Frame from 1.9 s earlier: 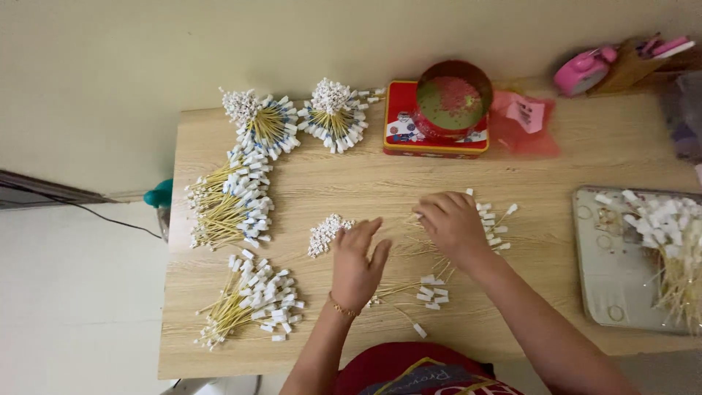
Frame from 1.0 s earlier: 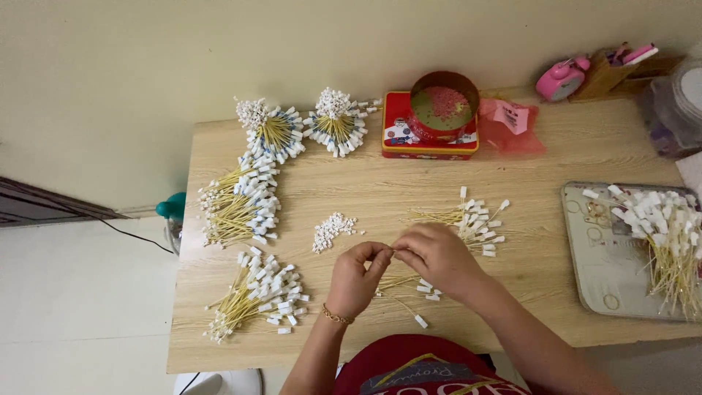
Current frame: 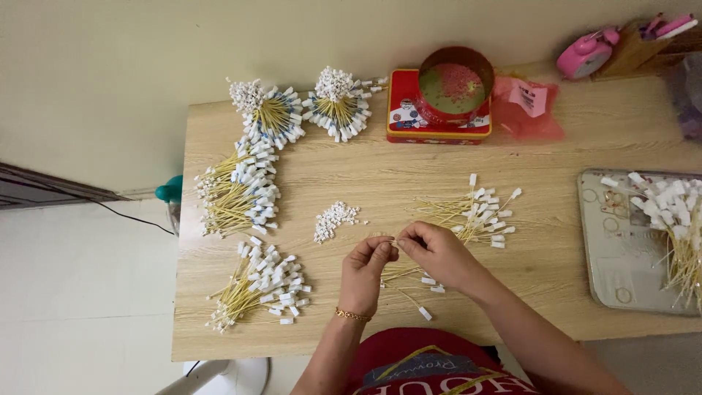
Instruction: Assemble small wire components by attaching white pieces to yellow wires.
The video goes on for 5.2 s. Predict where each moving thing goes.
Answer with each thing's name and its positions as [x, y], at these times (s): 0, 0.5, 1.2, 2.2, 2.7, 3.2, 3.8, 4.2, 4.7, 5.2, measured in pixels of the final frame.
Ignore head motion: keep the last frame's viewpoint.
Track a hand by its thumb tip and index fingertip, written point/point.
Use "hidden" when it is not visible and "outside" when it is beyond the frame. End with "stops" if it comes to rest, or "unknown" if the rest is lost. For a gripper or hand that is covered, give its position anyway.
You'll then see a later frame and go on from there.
yellow wire with white connector: [395, 240] [396, 260] [406, 226] [403, 249] [404, 249] [406, 252] [396, 248] [395, 267] hidden hidden
yellow wire with white connector: hidden hidden hidden hidden hidden hidden hidden hidden [510, 193] [463, 234]
left hand: [388, 246]/[395, 243] [387, 258]/[388, 264] [366, 219]/[364, 221] [385, 249]/[391, 241] [390, 251]/[391, 244] [393, 254]/[395, 248] [388, 256]/[392, 250] [367, 268]/[368, 262] [378, 249]/[376, 235] [441, 244]/[443, 240]
right hand: [401, 242]/[402, 245] [401, 257]/[402, 260] [410, 228]/[413, 235] [410, 254]/[416, 252] [412, 252]/[417, 249] [410, 254]/[418, 251] [401, 249]/[405, 248] [507, 199]/[505, 191] [532, 198]/[533, 190] [483, 238]/[481, 228]

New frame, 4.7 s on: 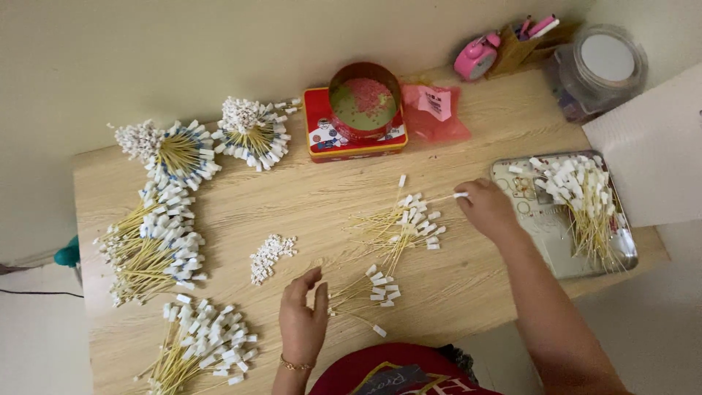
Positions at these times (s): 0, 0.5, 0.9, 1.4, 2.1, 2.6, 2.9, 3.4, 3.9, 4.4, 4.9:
yellow wire with white connector: [439, 199] [392, 263] [358, 264] [338, 272] [344, 289] [348, 262] [348, 264] [345, 278] [346, 289] stops
left hand: [323, 286]/[317, 272] [375, 276]/[377, 270] [337, 285]/[341, 278] [328, 284]/[333, 274] [335, 290]/[333, 288] [303, 250]/[302, 246] [300, 253]/[300, 255] [328, 280]/[336, 271] [333, 289]/[341, 285] [325, 288]/[334, 280] [323, 288]/[331, 281]
right hand: [459, 199]/[458, 192] [409, 266]/[405, 256] [369, 260]/[365, 237] [344, 277]/[345, 268] [348, 288]/[351, 284] [351, 262]/[355, 264] [353, 264]/[354, 265] [351, 280]/[353, 281] [349, 292]/[350, 295] [351, 292]/[355, 289] [349, 295]/[355, 290]

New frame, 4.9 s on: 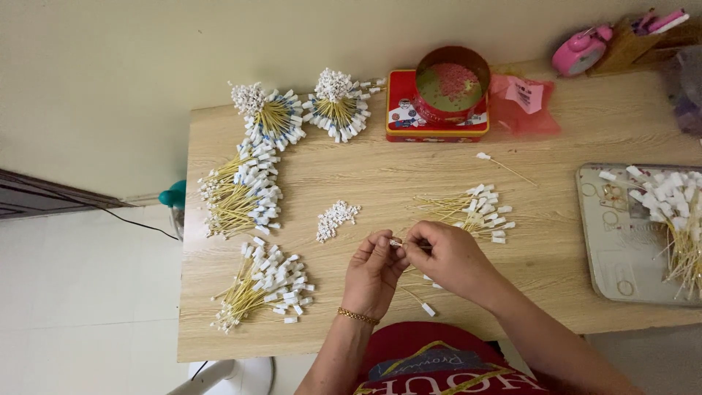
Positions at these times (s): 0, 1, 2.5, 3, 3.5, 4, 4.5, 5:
yellow wire with white connector: [506, 168] [506, 168] [416, 227] [416, 233] [403, 239] [403, 239] [403, 258] [406, 238]
left hand: [381, 240]/[389, 235] [386, 243]/[385, 237] [412, 235]/[421, 236] [395, 249]/[401, 252] [391, 245]/[403, 249] [394, 246]/[397, 244] [393, 255]/[396, 258] [360, 220]/[353, 221]
right hand: [407, 246]/[412, 245] [399, 246]/[403, 246] [417, 224]/[415, 216] [429, 220]/[431, 196] [410, 242]/[411, 240] [410, 240]/[410, 243] [407, 254]/[409, 253] [409, 235]/[412, 239]

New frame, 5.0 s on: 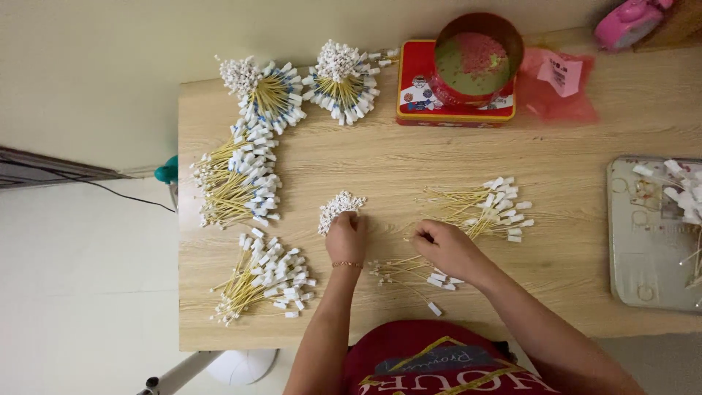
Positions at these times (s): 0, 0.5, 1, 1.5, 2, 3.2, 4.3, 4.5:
yellow wire with white connector: [410, 238] [410, 250] [412, 280] [415, 286] [417, 286] hidden hidden hidden
loose pile of yellow wires with white connectors: [487, 207] [487, 207] [487, 207] [487, 207] [487, 207] [475, 200] [427, 177] [439, 184]
small white cap: hidden [381, 241] [402, 266] [404, 271] [404, 270] hidden hidden hidden
left hand: [362, 215]/[355, 216] [384, 247]/[381, 248] [400, 271]/[402, 261] [400, 273]/[404, 265] [398, 271]/[400, 263] [407, 285]/[401, 247] [396, 269]/[397, 254] [406, 238]/[396, 211]
right hand: [413, 241]/[417, 244] [414, 249]/[417, 252] [420, 274]/[423, 270] [424, 277]/[425, 275] [419, 278]/[426, 273] [477, 229]/[470, 204] [453, 173]/[447, 161] [458, 178]/[458, 167]

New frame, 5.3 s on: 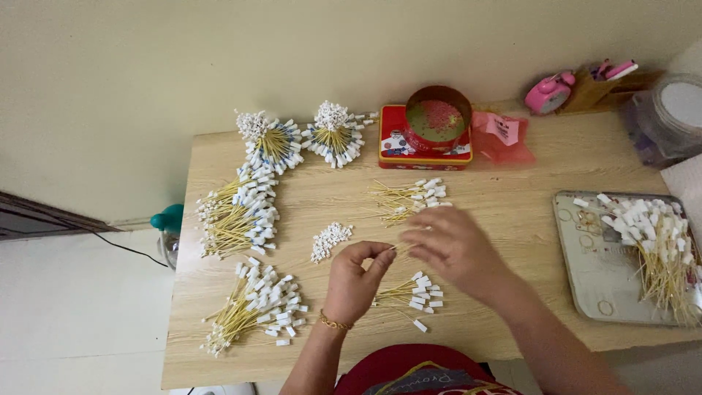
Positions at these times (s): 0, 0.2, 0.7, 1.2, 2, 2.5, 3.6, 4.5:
yellow wire with white connector: [410, 246] [416, 246] [393, 260] [390, 275] [397, 243] [390, 258] [394, 267] [396, 263]
small white cap: hidden hidden hidden hidden [347, 232] [380, 258] [385, 266] [388, 264]
left hand: [389, 255]/[390, 252] [391, 258]/[389, 253] [386, 266]/[388, 261] [383, 277]/[384, 279] [351, 232]/[348, 230] [378, 262]/[381, 256] [382, 270]/[385, 264] [381, 270]/[384, 264]
right hand: [413, 252]/[407, 232] [396, 257]/[392, 246] [399, 262]/[398, 258] [393, 274]/[398, 275] [402, 243]/[404, 248] [397, 257]/[399, 264] [400, 268]/[406, 271] [400, 264]/[405, 266]

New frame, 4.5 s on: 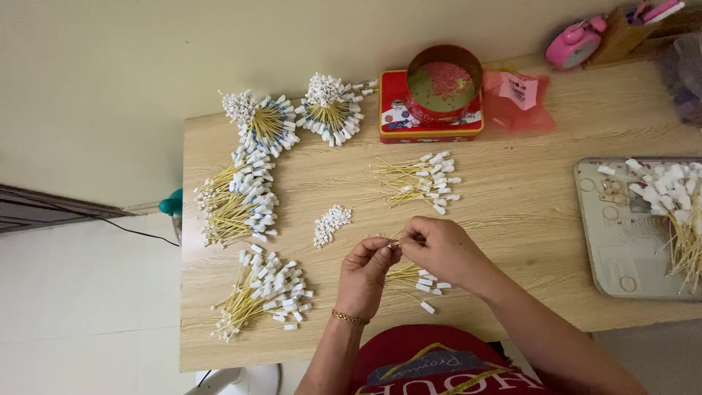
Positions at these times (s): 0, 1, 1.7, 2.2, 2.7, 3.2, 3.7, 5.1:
yellow wire with white connector: hidden hidden [404, 216] [406, 229] [391, 239] [390, 238] [389, 240] [400, 247]
left hand: [384, 250]/[387, 244] [362, 267]/[363, 257] [405, 219]/[402, 207] [371, 242]/[369, 241] [381, 249]/[378, 241] [382, 247]/[386, 241] [382, 246]/[387, 240] [371, 247]/[371, 243]
right hand: [403, 245]/[409, 246] [437, 176]/[432, 169] [420, 219]/[420, 209] [438, 230]/[440, 218] [397, 241]/[394, 232] [396, 239]/[397, 239] [392, 243]/[395, 242] [404, 247]/[407, 246]

